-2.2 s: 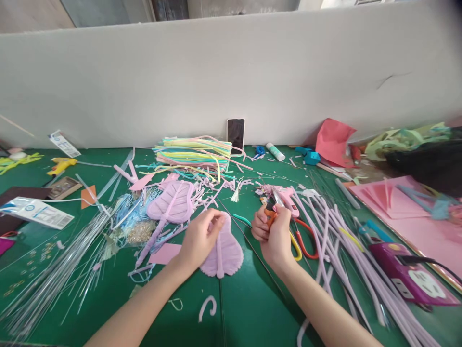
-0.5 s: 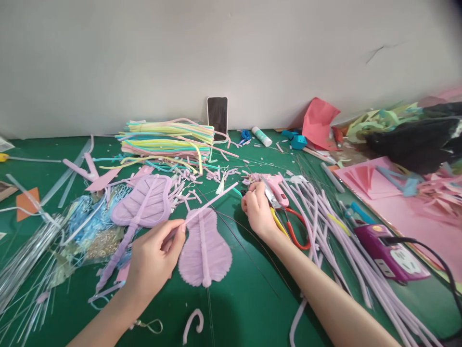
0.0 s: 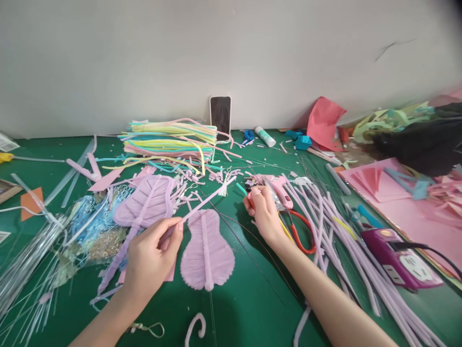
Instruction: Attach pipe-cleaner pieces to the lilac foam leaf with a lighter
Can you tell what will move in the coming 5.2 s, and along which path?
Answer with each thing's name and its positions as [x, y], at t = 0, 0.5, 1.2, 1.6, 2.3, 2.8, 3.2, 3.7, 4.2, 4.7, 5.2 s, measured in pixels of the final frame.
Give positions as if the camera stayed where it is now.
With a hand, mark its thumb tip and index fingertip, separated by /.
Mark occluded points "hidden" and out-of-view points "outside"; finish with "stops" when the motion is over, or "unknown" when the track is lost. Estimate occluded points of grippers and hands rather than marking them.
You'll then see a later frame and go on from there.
orange lighter: hidden [251, 199] [236, 219] [240, 216] [248, 203] [252, 194] [256, 194] [252, 195] [247, 199] stops
left hand: [181, 228]/[182, 226] [187, 222]/[186, 228] [202, 230]/[201, 232] [200, 230]/[199, 232] [179, 224]/[188, 229] stops

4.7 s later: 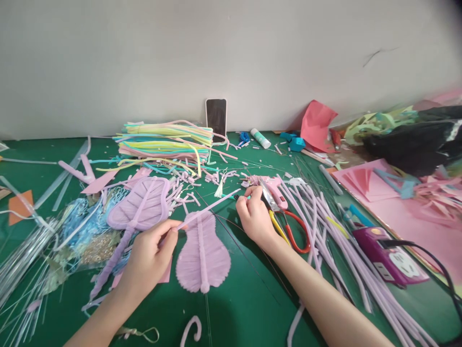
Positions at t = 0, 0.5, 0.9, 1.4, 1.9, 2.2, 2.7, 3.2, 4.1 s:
orange lighter: [242, 200] [240, 199] [248, 195] [245, 198] [247, 194] [249, 192] [250, 192] [248, 192] [205, 230]
straight lilac pipe cleaner: [191, 220] [187, 218] [195, 221] [197, 223] [197, 224] [196, 224] [196, 224] [194, 221] [180, 211]
left hand: [178, 229]/[184, 231] [176, 228]/[182, 229] [187, 228]/[184, 241] [190, 229]/[193, 239] [190, 229]/[194, 236] [189, 228]/[193, 236] [189, 229]/[191, 239] [187, 227]/[186, 237] [203, 238]/[197, 221]
right hand: [241, 197]/[247, 197] [238, 197]/[247, 206] [241, 195]/[250, 206] [240, 195]/[249, 206] [243, 193]/[249, 206] [245, 191]/[250, 204] [247, 190]/[252, 203] [250, 189]/[254, 202] [211, 221]/[198, 222]

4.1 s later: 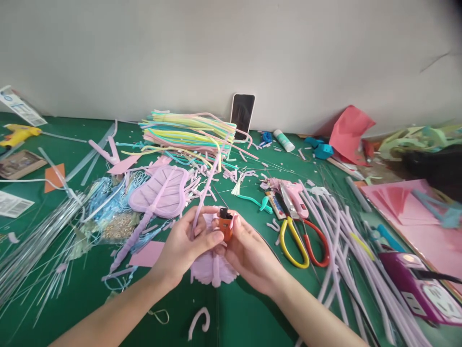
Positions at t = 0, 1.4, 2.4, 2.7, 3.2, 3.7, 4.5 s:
orange lighter: [225, 225] [220, 224] [222, 229] [223, 230] [228, 235] [230, 240] [252, 214]
straight lilac pipe cleaner: [201, 202] [211, 202] [222, 207] [223, 210] [226, 211] [228, 212] [216, 213]
lilac pear-shaped leaf: [215, 256] [215, 256] [215, 256] [215, 256] [209, 259] [207, 268] [206, 261]
left hand: [223, 232]/[216, 215] [227, 233]/[217, 227] [228, 237]/[219, 234] [230, 238]/[219, 235] [230, 244]/[225, 239] [237, 249]/[228, 245] [210, 221]/[212, 236]
right hand: [234, 217]/[219, 216] [245, 213]/[237, 201] [239, 220]/[234, 223] [235, 219]/[231, 225] [232, 220]/[219, 225] [235, 219]/[217, 231] [251, 204]/[256, 207]

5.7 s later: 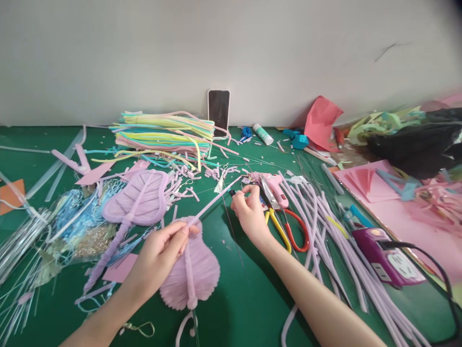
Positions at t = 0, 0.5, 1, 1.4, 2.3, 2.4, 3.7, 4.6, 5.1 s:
orange lighter: [238, 197] [242, 194] [248, 194] [249, 194] [249, 194] [249, 194] [253, 191] stops
left hand: [192, 227]/[190, 245] [193, 228]/[197, 235] [191, 232]/[195, 231] [190, 234]/[197, 232] [184, 234]/[197, 228] [185, 234]/[195, 230] [184, 235]/[190, 236] [187, 236]/[192, 235] [187, 235]/[190, 240]
right hand: [236, 192]/[243, 194] [239, 191]/[248, 191] [244, 190]/[254, 189] [244, 190]/[255, 188] [242, 192]/[253, 189] [242, 192]/[253, 189] [251, 188]/[262, 187] [252, 188]/[265, 187] [250, 189]/[261, 186]

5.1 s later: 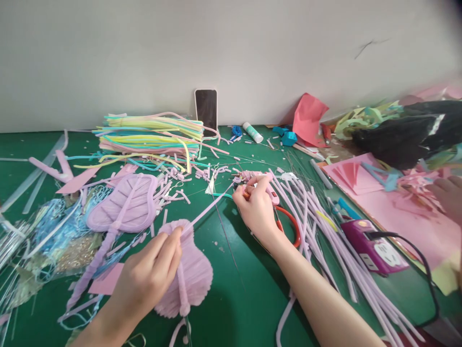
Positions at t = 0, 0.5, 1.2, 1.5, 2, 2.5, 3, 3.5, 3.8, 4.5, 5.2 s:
orange lighter: [243, 192] [242, 194] [239, 195] [239, 195] [238, 197] [232, 201] [229, 203] [227, 205] [226, 206] [221, 209] [217, 215]
right hand: [240, 189]/[251, 185] [238, 190]/[248, 185] [234, 192]/[246, 189] [234, 192]/[246, 189] [234, 193]/[244, 190] [228, 196]/[238, 194] [226, 199]/[234, 194] [224, 201]/[232, 196] [222, 202]/[230, 198] [217, 206]/[225, 202] [211, 212]/[220, 208]

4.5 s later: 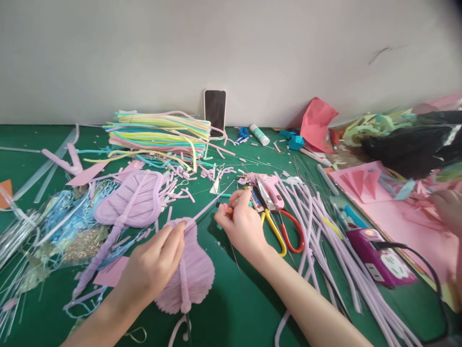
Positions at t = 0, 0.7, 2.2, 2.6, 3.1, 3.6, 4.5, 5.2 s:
orange lighter: [226, 209] [222, 215] [247, 198] [228, 208] [222, 216] [223, 216] [221, 206] [222, 216]
straight lilac pipe cleaner: [193, 220] [195, 219] [192, 214] [193, 216] [194, 220] [196, 219] [191, 218] [182, 218]
left hand: [175, 237]/[183, 236] [176, 236]/[184, 236] [182, 230]/[186, 232] [185, 221]/[181, 233] [192, 226]/[191, 240] [191, 226]/[190, 240] [187, 222]/[187, 238] [183, 219]/[181, 233]
right hand: [221, 206]/[231, 202] [216, 211]/[225, 208] [242, 192]/[253, 191] [224, 205]/[235, 202] [216, 211]/[227, 208] [216, 210]/[229, 208] [221, 208]/[227, 208] [225, 204]/[227, 211]

